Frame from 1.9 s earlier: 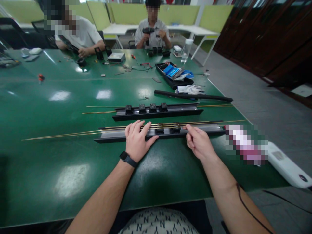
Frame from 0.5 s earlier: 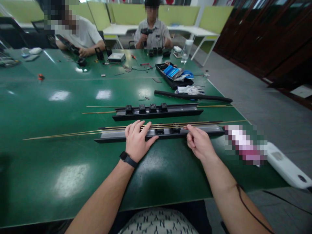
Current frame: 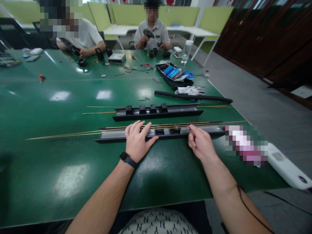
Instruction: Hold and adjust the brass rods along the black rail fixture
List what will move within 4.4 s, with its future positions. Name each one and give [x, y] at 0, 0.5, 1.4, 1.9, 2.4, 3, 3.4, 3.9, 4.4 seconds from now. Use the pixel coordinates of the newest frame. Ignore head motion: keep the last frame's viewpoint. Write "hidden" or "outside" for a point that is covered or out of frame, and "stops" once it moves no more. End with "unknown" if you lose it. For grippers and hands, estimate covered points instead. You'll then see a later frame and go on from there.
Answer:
long thin brass rod: [136, 129] [138, 129] [139, 129] [141, 128] [141, 129] [143, 128] [145, 128] [146, 128] [148, 128]

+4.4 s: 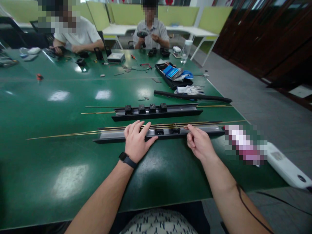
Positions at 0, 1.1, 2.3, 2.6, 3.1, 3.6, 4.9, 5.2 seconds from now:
long thin brass rod: [147, 127] [150, 127] [152, 127] stops

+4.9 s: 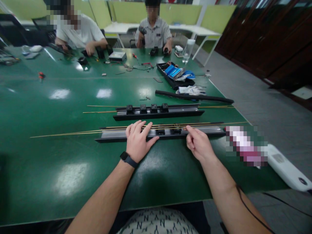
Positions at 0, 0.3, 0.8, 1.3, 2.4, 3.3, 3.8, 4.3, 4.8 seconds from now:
long thin brass rod: [155, 127] [155, 127] [156, 127] [157, 127] [159, 127] [159, 127] [161, 127] stops

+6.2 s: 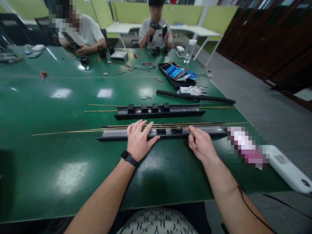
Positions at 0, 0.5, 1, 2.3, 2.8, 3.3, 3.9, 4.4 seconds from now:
long thin brass rod: [165, 126] [166, 126] [168, 126] [169, 126] [171, 126] [172, 126] stops

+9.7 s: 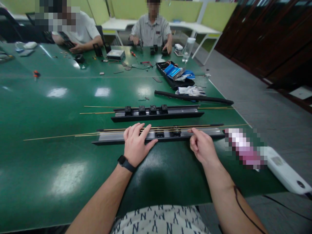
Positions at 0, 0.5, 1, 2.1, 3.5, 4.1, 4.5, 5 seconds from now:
long thin brass rod: [169, 129] [169, 129] [170, 129] [175, 129] [175, 129] stops

